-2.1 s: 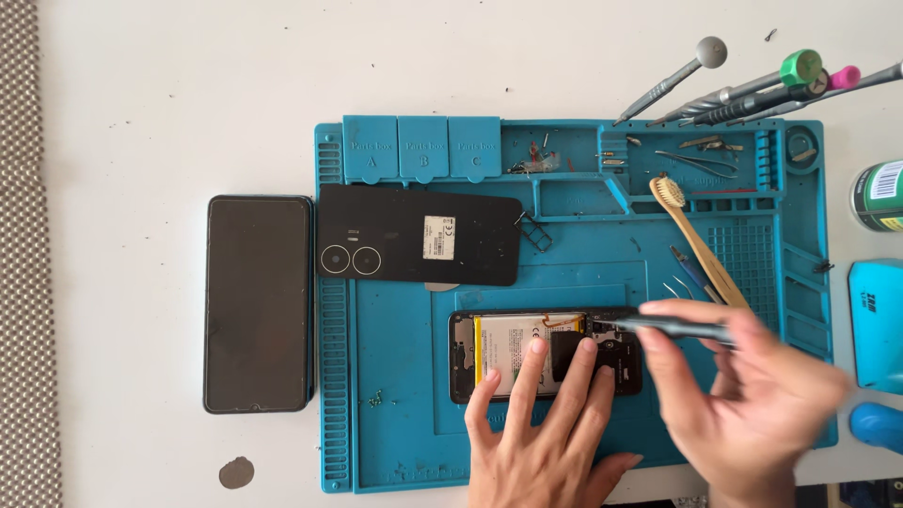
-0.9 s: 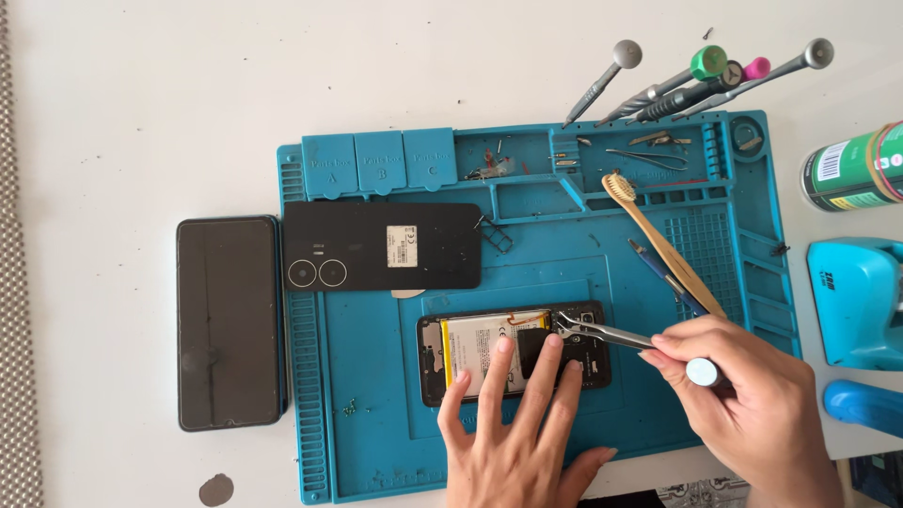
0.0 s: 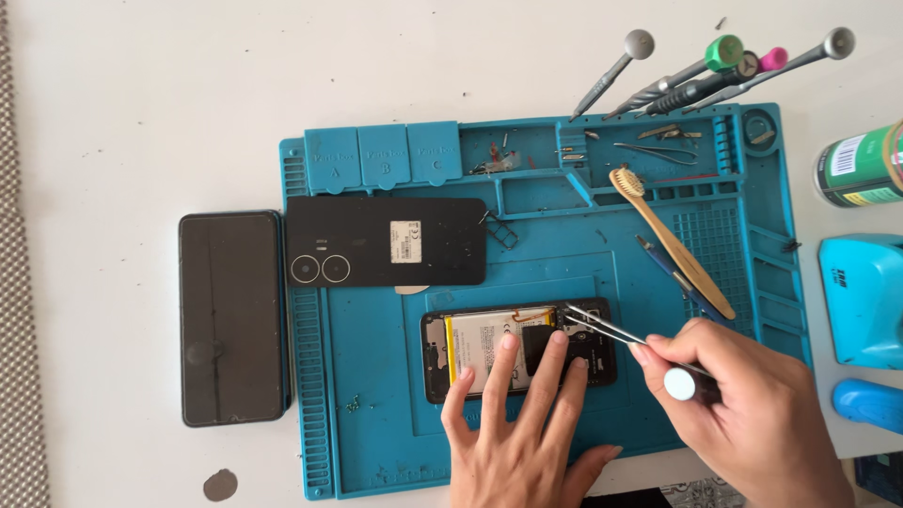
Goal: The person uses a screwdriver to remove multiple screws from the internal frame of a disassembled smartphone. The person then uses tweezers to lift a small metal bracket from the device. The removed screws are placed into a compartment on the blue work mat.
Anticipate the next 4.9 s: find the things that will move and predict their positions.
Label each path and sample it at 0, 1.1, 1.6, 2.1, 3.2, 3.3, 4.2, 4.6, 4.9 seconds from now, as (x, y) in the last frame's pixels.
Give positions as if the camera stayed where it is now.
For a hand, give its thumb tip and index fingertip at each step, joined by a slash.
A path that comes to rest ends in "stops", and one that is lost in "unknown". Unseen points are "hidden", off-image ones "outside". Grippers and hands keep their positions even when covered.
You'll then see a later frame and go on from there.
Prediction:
opened smartphone with exposed battery: (519, 350) (519, 350) (532, 367) (558, 389) (565, 395) (582, 401) (603, 409) (569, 406) (514, 405)
grey precision screwdriver: (691, 385) (637, 372) (620, 351) (695, 392) (692, 398) (691, 377) (676, 360) (683, 321) (696, 335)
curved metal tweezers: (621, 333) hidden hidden hidden hidden hidden hidden (667, 325) (667, 325)
left hand: (617, 456)/(572, 368) (607, 449)/(569, 364) (584, 435)/(538, 370) (458, 458)/(341, 372) (514, 424)/(508, 405) (540, 446)/(530, 420) (581, 451)/(562, 368) (559, 435)/(537, 352) (491, 428)/(486, 343)
right hand: (647, 360)/(675, 359) (595, 382)/(593, 302) (579, 403)/(602, 329) (638, 380)/(650, 353) (612, 373)/(632, 291) (619, 362)/(634, 290) (594, 393)/(633, 320) (663, 347)/(683, 273) (685, 335)/(678, 301)

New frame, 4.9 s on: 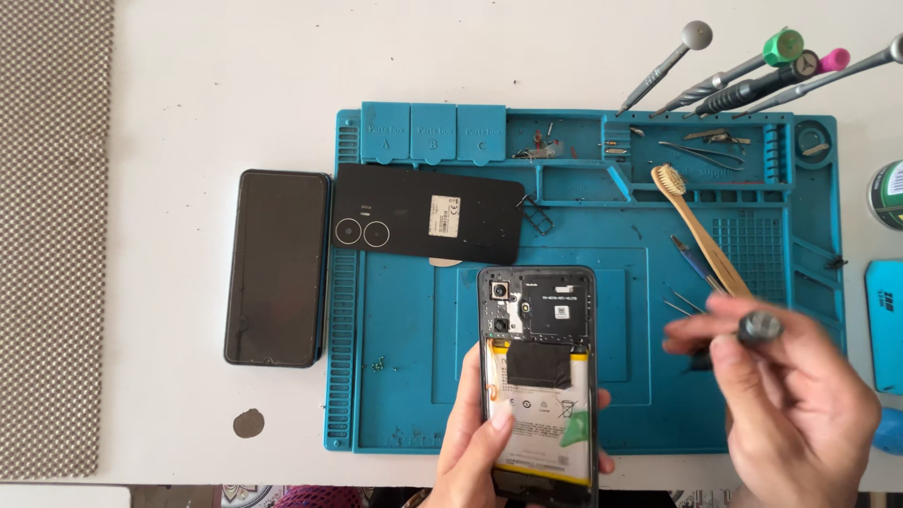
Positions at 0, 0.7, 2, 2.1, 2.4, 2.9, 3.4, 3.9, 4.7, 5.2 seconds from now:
opened smartphone with exposed battery: (538, 384) (478, 360) (477, 368) (473, 368) (480, 369) (491, 373) (494, 371) (490, 372) (479, 370) (487, 392)
grey precision screwdriver: (734, 339) (726, 336) (663, 383) (647, 388) (650, 377) (652, 392) (672, 399) (673, 382) (661, 371) (655, 414)
left hand: (514, 398)/(517, 323) (524, 397)/(494, 323) (537, 396)/(477, 307) (536, 396)/(476, 307) (540, 400)/(487, 308) (543, 404)/(499, 312) (545, 401)/(503, 310) (545, 404)/(499, 310) (507, 394)/(478, 309) (484, 450)/(476, 327)
right hand: (722, 337)/(718, 303) (696, 342)/(778, 304) (649, 389)/(663, 335) (700, 390)/(636, 374) (639, 390)/(635, 361) (616, 395)/(704, 345) (630, 408)/(719, 373) (632, 379)/(740, 364) (639, 401)/(711, 376) outside/(669, 347)

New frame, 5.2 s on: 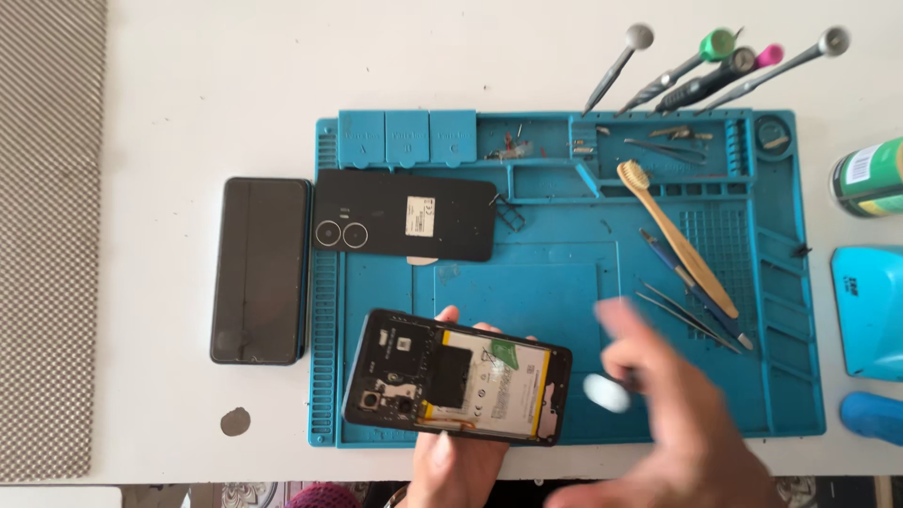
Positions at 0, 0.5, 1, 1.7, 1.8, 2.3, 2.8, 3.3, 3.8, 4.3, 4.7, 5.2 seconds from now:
opened smartphone with exposed battery: (457, 377) (542, 345) (524, 342) stops
grey precision screwdriver: (614, 389) (618, 332) (664, 321) (680, 312) (686, 307) (653, 301) (650, 317) (649, 320) (644, 303) (637, 321) (654, 298) (662, 327)
left hand: (446, 428)/(449, 315) (514, 419)/(441, 311) (507, 394)/(426, 329) (618, 405)/(604, 357) (616, 403)/(601, 357) (613, 405)/(597, 356) (609, 404)/(591, 356) (613, 413)/(602, 361) (616, 415)/(597, 363) (615, 419)/(588, 357) (618, 421)/(594, 353) (586, 389)/(572, 368)
right hand: (579, 491)/(626, 324) (588, 401)/(611, 305) (660, 349)/(650, 296) (655, 326)/(741, 302) (657, 316)/(757, 295) (623, 308)/(654, 293) (644, 337)/(699, 332) (616, 328)/(691, 311) (608, 310)/(654, 254) (615, 334)/(680, 310) (619, 313)/(680, 280) (655, 338)/(720, 278)

